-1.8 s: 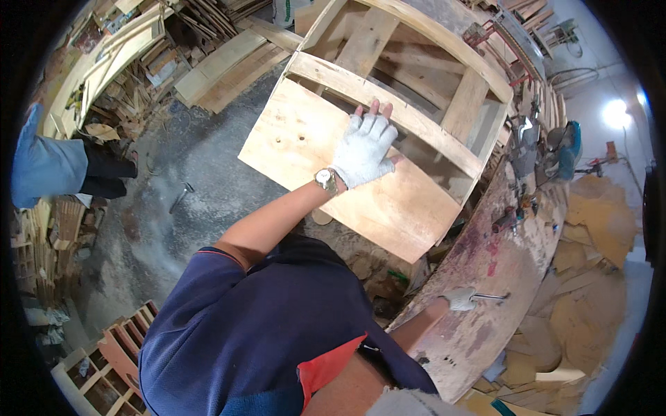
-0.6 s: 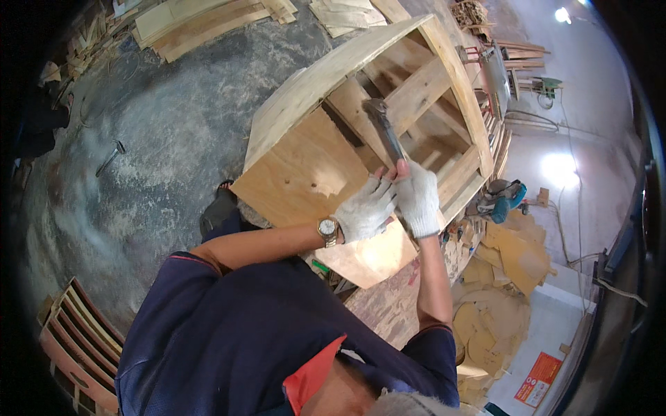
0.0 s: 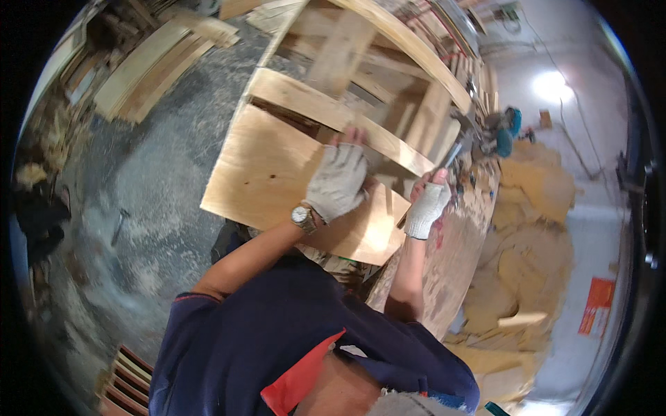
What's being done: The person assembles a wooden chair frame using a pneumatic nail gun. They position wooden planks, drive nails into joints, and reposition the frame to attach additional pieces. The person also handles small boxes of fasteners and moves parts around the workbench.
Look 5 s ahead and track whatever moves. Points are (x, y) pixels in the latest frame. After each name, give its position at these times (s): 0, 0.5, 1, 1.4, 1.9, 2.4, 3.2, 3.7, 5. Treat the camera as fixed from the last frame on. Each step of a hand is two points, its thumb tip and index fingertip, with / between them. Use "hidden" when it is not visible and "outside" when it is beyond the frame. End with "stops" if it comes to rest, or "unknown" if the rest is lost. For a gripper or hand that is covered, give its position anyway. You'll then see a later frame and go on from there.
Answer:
wide plywood panel: (302, 187) (317, 196) (342, 163) (338, 162) (325, 158) (320, 157) (326, 160) (331, 159) (320, 157)
metal claw hammer: (442, 170) (428, 266) (425, 275) stops
left hand: (369, 184)/(361, 156) (356, 173)/(342, 154) (364, 128)/(348, 104) (366, 129)/(352, 107) (381, 136)/(366, 118) (380, 136)/(369, 118) (383, 134)/(361, 116) (383, 132)/(361, 115) (396, 145)/(374, 125)
right hand: (441, 174)/(425, 184) (428, 261)/(435, 260) (391, 216)/(409, 206) (386, 211)/(405, 206) (394, 212)/(409, 207) (397, 215)/(411, 206) (397, 216)/(403, 208) (402, 208)/(401, 204) (419, 220)/(415, 217)

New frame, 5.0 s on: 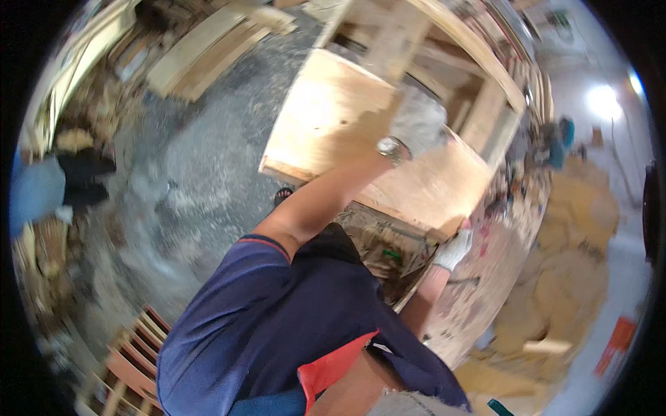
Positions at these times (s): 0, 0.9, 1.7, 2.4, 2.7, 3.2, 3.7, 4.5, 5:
wide plywood panel: (375, 146) (393, 153) (392, 154) (384, 152) (380, 146) (372, 147) (369, 142) (376, 148) (378, 149)
yellow pneumatic nail gun: hidden (404, 346) (516, 243) (518, 218) (516, 210) (468, 173) (366, 120) (165, 123) (173, 125)
left hand: (450, 140)/(430, 118) (428, 122)/(406, 105) (436, 125)/(415, 102) (441, 133)/(417, 111) (443, 130)/(420, 111) (382, 105)/(384, 77) (294, 134)/(273, 115) (306, 132)/(294, 126) (309, 133)/(296, 127)
right hand: (467, 222)/(463, 218) (402, 333)/(411, 341) (483, 221)/(490, 214) (483, 189)/(490, 178) (478, 173)/(485, 160) (453, 151)/(459, 133) (421, 123)/(429, 104) (372, 78)/(378, 61) (363, 82)/(374, 69)

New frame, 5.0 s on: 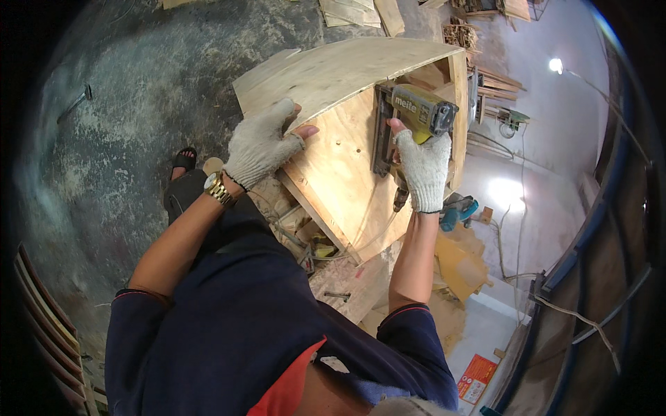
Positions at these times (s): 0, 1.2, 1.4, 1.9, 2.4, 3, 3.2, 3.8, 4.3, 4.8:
yellow pneumatic nail gun: (416, 116) (373, 144) (375, 154) (385, 200) (397, 234) (405, 243) (402, 239) (390, 243) (383, 251) (361, 259)
left hand: (313, 131)/(293, 112) (309, 123)/(292, 102) (307, 120)/(290, 100) (293, 105)/(283, 94) (284, 96)/(262, 67) (366, 226)/(386, 213) (366, 226)/(386, 213) (368, 226)/(387, 214) (368, 226)/(386, 214) (363, 228)/(385, 215)
right hand: (393, 123)/(402, 116) (360, 171)/(363, 152) (362, 183)/(363, 166) (374, 221)/(383, 203) (389, 245)/(397, 232) (395, 247)/(397, 242) (393, 243)/(395, 237) (379, 250)/(384, 242) (372, 258)/(377, 250) (352, 267)/(366, 255)

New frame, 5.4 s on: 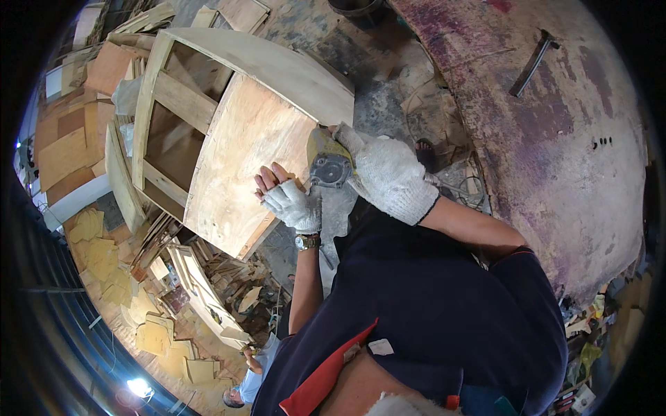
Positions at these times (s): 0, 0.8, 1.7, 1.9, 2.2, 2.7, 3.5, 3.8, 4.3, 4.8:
yellow pneumatic nail gun: (330, 161) (286, 127) (308, 79) (332, 81) (345, 86) (366, 106) (345, 135) (325, 156) (301, 183) (276, 201)
left hand: (309, 176)/(272, 162) (317, 166)/(301, 156) (320, 164)/(306, 150) (320, 163)/(304, 151) (319, 168)/(304, 152) (316, 169)/(301, 154) (324, 172)/(295, 160) (234, 225)/(215, 241) (234, 222)/(230, 224) (230, 224)/(235, 226)
right hand: (352, 171)/(340, 130) (300, 151)/(290, 120) (329, 99)/(305, 73) (345, 103)/(335, 78) (354, 113)/(347, 88) (374, 131)/(367, 107) (351, 159)/(347, 134) (333, 179)/(330, 155) (308, 205)/(297, 166) (289, 220)/(279, 194)

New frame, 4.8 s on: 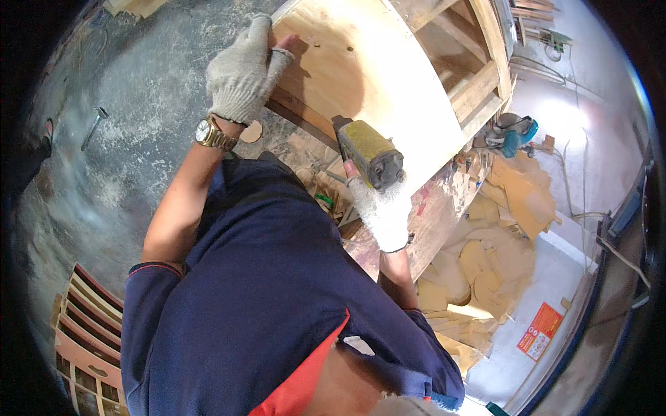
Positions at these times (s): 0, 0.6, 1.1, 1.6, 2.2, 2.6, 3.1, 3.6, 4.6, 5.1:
yellow pneumatic nail gun: (369, 154) (301, 49) (281, 49) (273, 63) (309, 102) (391, 147) (413, 230) (348, 278) (357, 272) (357, 272)
wooden chair frame: (411, 62) (411, 62) (411, 62) (411, 62) (411, 62) (411, 62) (411, 62) (384, 34) (214, 21) (141, 60)
left hand: (294, 42)/(264, 37) (232, 29)/(220, 9) (230, 35)/(206, 15) (205, 59)/(209, 17) (220, 42)/(206, 20) (190, 44)/(193, 20) (281, 109)/(270, 103) (303, 107)/(309, 87) (167, 52)/(161, 47) (212, 183)/(197, 189)
right hand: (347, 169)/(372, 153) (323, 78)/(340, 58) (318, 85)/(329, 63) (316, 97)/(322, 80) (346, 128)/(352, 103) (374, 156)/(393, 136) (397, 224)/(403, 223) (342, 271)/(352, 277) (371, 225)/(382, 224) (378, 213)/(392, 210)

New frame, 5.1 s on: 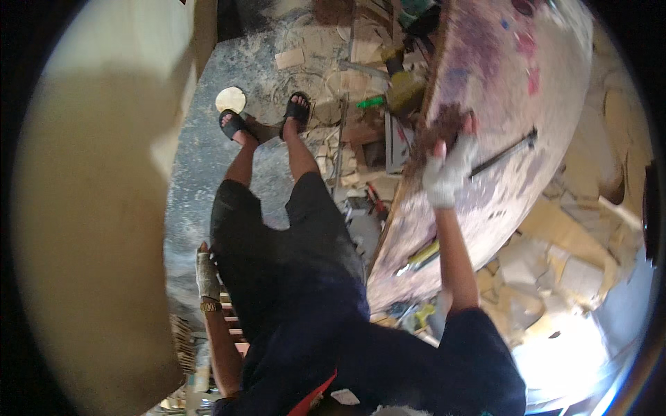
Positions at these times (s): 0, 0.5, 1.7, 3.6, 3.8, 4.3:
long narrow plywood strip: hidden hidden hidden (160, 391) (101, 354) (80, 373)
left hand: (200, 243)/(205, 241) (248, 148)/(235, 146) (358, 23)/(345, 30) (195, 363)/(193, 354) (172, 342)/(168, 349) (127, 371)/(73, 366)
right hand: (439, 137)/(471, 116) (448, 156)/(479, 135) (288, 116)/(294, 108) unknown

